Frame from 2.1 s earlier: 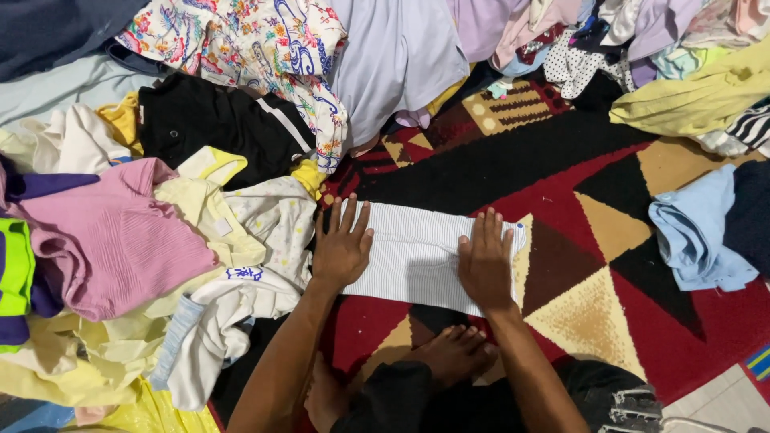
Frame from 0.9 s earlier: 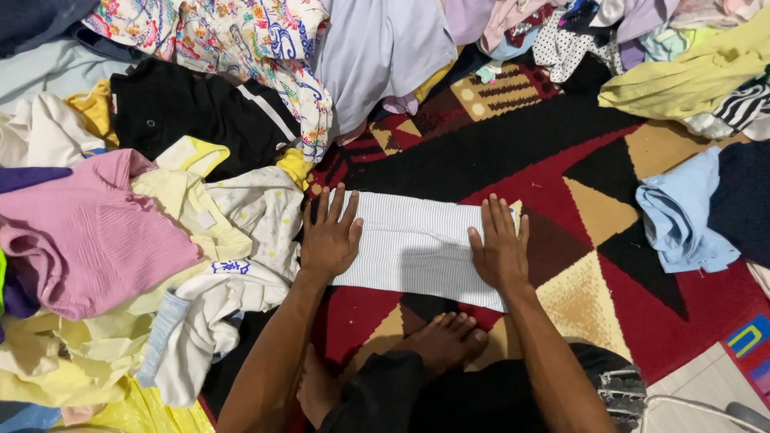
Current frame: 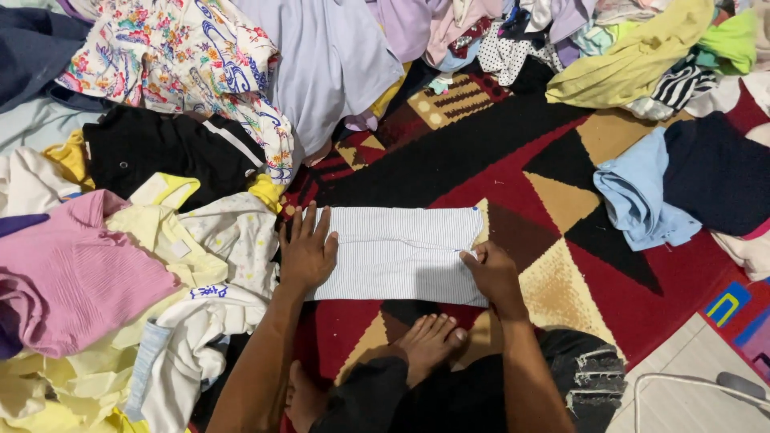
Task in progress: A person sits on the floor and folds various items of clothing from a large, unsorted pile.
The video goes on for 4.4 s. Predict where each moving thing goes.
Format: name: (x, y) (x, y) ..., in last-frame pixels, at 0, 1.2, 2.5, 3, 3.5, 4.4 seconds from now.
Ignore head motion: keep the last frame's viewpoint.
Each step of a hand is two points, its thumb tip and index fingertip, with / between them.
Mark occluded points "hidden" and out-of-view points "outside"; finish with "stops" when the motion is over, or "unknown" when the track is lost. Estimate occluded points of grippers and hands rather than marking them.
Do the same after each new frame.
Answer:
white striped baby shirt: (397, 254) (401, 254) (372, 256) (369, 257) (358, 256) (351, 257)
left hand: (333, 234)/(327, 210) (383, 230)/(385, 215) (423, 239)/(424, 224) (396, 231)/(398, 224) (333, 235)/(334, 232) (313, 232)/(304, 226)
right hand: (459, 256)/(472, 260) (454, 247)/(469, 249) (429, 214)/(420, 217) (427, 271)/(419, 259) (407, 274)/(409, 264) (387, 281)/(398, 283)

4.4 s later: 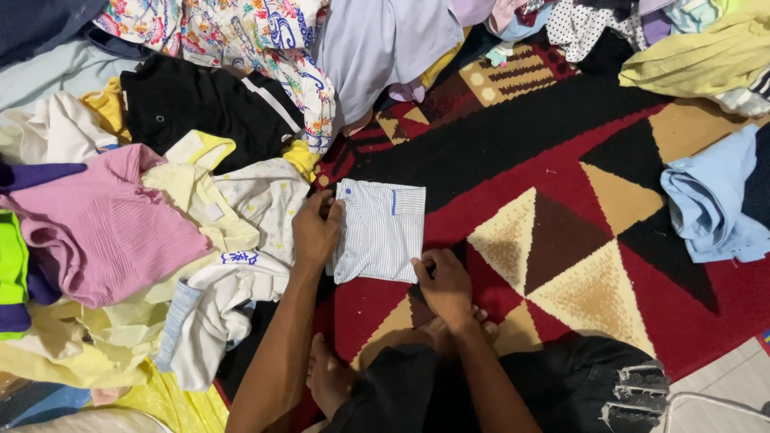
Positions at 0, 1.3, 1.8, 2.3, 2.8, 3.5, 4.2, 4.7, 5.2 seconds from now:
white striped baby shirt: (378, 231) (384, 227) (377, 223) (388, 228) (390, 228) (381, 223) (375, 225) (377, 228) (429, 236)
left hand: (341, 202)/(332, 194) (372, 208)/(363, 182) (374, 206)/(365, 180) (374, 208)/(366, 182) (371, 208)/(362, 183) (386, 231)/(384, 204) (350, 236)/(328, 238) (354, 240)/(337, 245) (395, 219)/(389, 232)
right hand: (413, 260)/(423, 262) (401, 210)/(406, 184) (381, 219)/(392, 188) (413, 209)/(426, 182) (422, 209)/(433, 184) (388, 252)/(404, 217) (401, 253)/(416, 253) (400, 239)/(405, 244) (454, 243)/(455, 247)

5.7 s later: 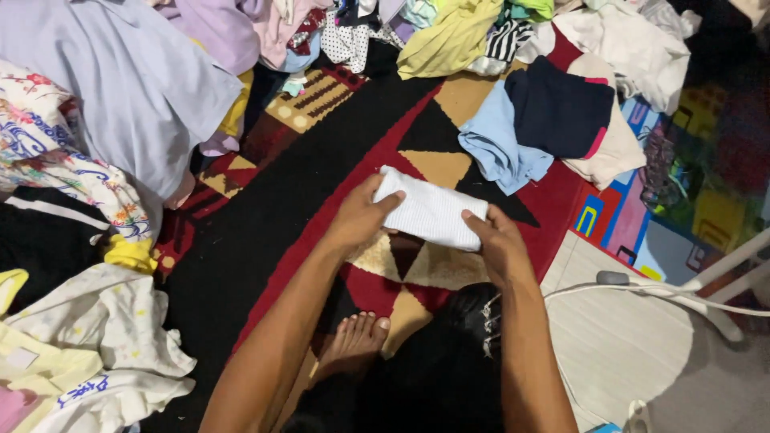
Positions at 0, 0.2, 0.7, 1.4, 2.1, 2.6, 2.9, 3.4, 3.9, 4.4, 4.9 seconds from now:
white striped baby shirt: (431, 210) (481, 202) (467, 199) (467, 199) (467, 199) (467, 199) (467, 199) (467, 199) (476, 194) (513, 176) (508, 162)
bunch of light blue and navy garments: (515, 130) (515, 130) (515, 130) (490, 50) (403, 19) stops
cream printed garment: (611, 147) (611, 147) (611, 147) (611, 147) (569, 99) (573, 77) outside outside stops
left hand: (402, 193)/(399, 186) (440, 216)/(424, 194) (316, 278)/(328, 276) (295, 304)/(310, 303) (290, 297)/(307, 298) (292, 297)/(308, 296) (297, 294)/(314, 298) (295, 290)/(311, 289) (293, 287)/(308, 289) stops
right hand: (464, 210)/(465, 207) (506, 218)/(510, 221) (525, 161)/(524, 185) outside (585, 120)/(610, 127) (634, 34)/(619, 31) (381, 325)/(380, 314) (522, 114)/(537, 118) (526, 173)/(529, 175) (566, 160)/(577, 163) (472, 141)/(491, 124)

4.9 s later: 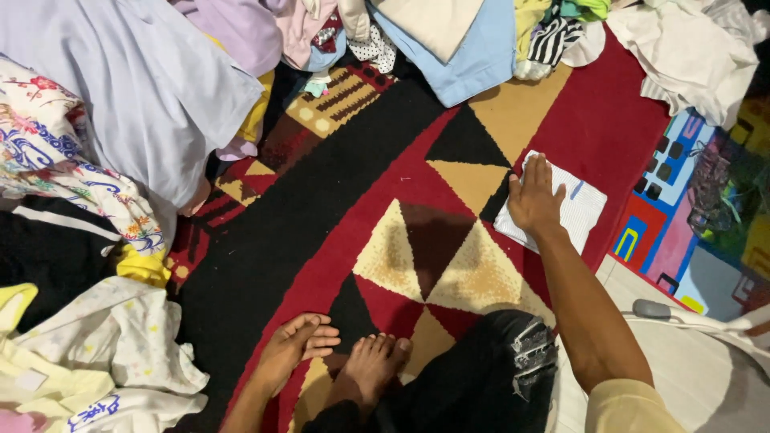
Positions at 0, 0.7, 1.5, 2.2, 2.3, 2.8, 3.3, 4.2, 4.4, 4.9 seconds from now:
pale yellow baby blouse: (38, 385) (38, 385) (38, 385) (38, 385) (38, 385) (38, 385) outside (309, 256) (312, 251) (324, 299)
left hand: (312, 325)/(326, 323) (316, 319)/(332, 318) (91, 376)/(80, 365) (24, 406)/(5, 400) outside outside (51, 392)/(16, 397) (272, 318)/(260, 302) (240, 323)/(216, 311) (230, 342)/(215, 326)
right hand: (512, 178)/(532, 160) (470, 231)/(499, 208) (374, 295)/(378, 302) (372, 295)/(372, 300) (365, 298)/(366, 302) (359, 301)/(362, 303) (365, 295)/(366, 295) (403, 266)/(399, 259) (418, 261)/(415, 252) (421, 271)/(419, 273)

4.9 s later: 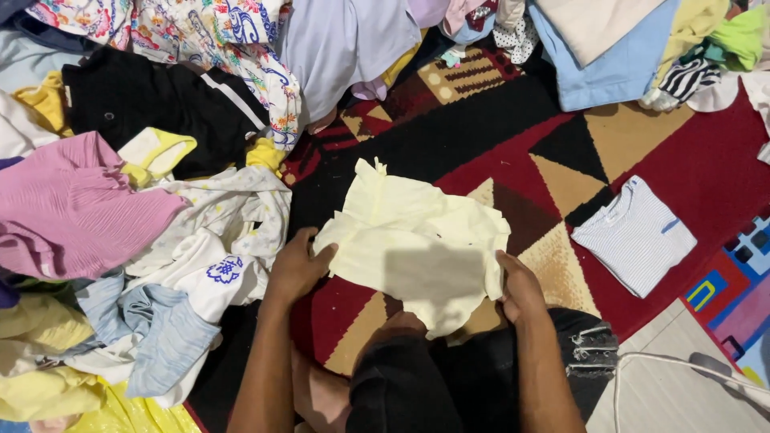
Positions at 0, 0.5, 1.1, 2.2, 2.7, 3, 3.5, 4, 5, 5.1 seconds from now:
pale yellow baby blouse: (415, 241) (418, 235) (402, 231) (408, 229) (406, 228) (409, 248) (427, 274) (427, 177) (406, 218) (412, 208)
left hand: (331, 246)/(315, 232) (418, 260)/(406, 245) (427, 264)/(431, 268) (343, 248)/(323, 235) (329, 249)/(322, 256) (297, 248)/(284, 197) (299, 173)/(292, 121) (349, 219)/(340, 204) (351, 197)/(357, 199) (367, 167)/(373, 174)
right hand: (502, 249)/(496, 252) (481, 264)/(481, 239) (463, 282)/(462, 245) (518, 248)/(521, 252) (489, 268)/(497, 269) (537, 283)/(551, 275) (591, 238)/(589, 224) (506, 227)/(514, 233) (466, 216)/(467, 235) (466, 198)/(467, 215)

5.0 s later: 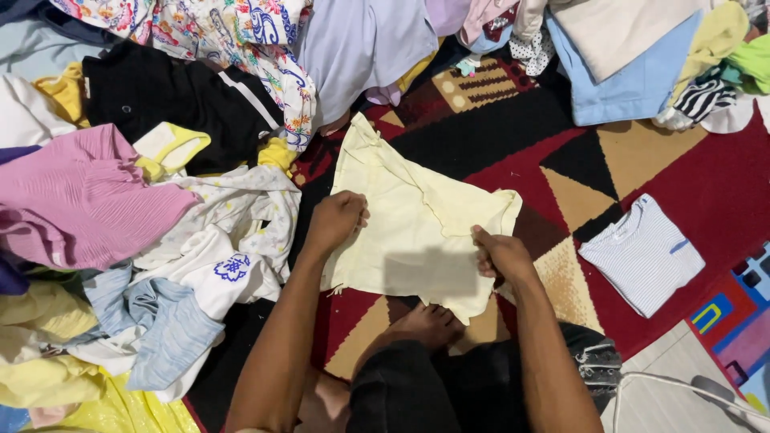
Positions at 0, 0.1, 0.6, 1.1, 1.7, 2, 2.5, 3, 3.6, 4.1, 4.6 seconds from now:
pale yellow baby blouse: (415, 229) (422, 219) (421, 208) (419, 214) (422, 207) (425, 200) (426, 201) (427, 199) (427, 198) (420, 196) (420, 195)
left hand: (361, 205)/(367, 207) (379, 177)/(384, 183) (375, 199)/(381, 189) (336, 289)/(349, 260) (338, 269)/(347, 261) (348, 238)/(353, 230) (353, 215)/(354, 204) (355, 206)/(346, 195) (359, 192)/(340, 181) (424, 257)/(420, 230) (375, 234)/(367, 208)
right hand: (475, 230)/(475, 249) (475, 211)/(475, 228) (520, 204)/(511, 197) (491, 300)/(483, 282) (498, 280)/(496, 275) (504, 267)/(502, 261) (493, 259)/(497, 257) (491, 241)/(496, 240) (487, 240)/(499, 242) (431, 264)/(433, 229) (460, 239)/(481, 217)

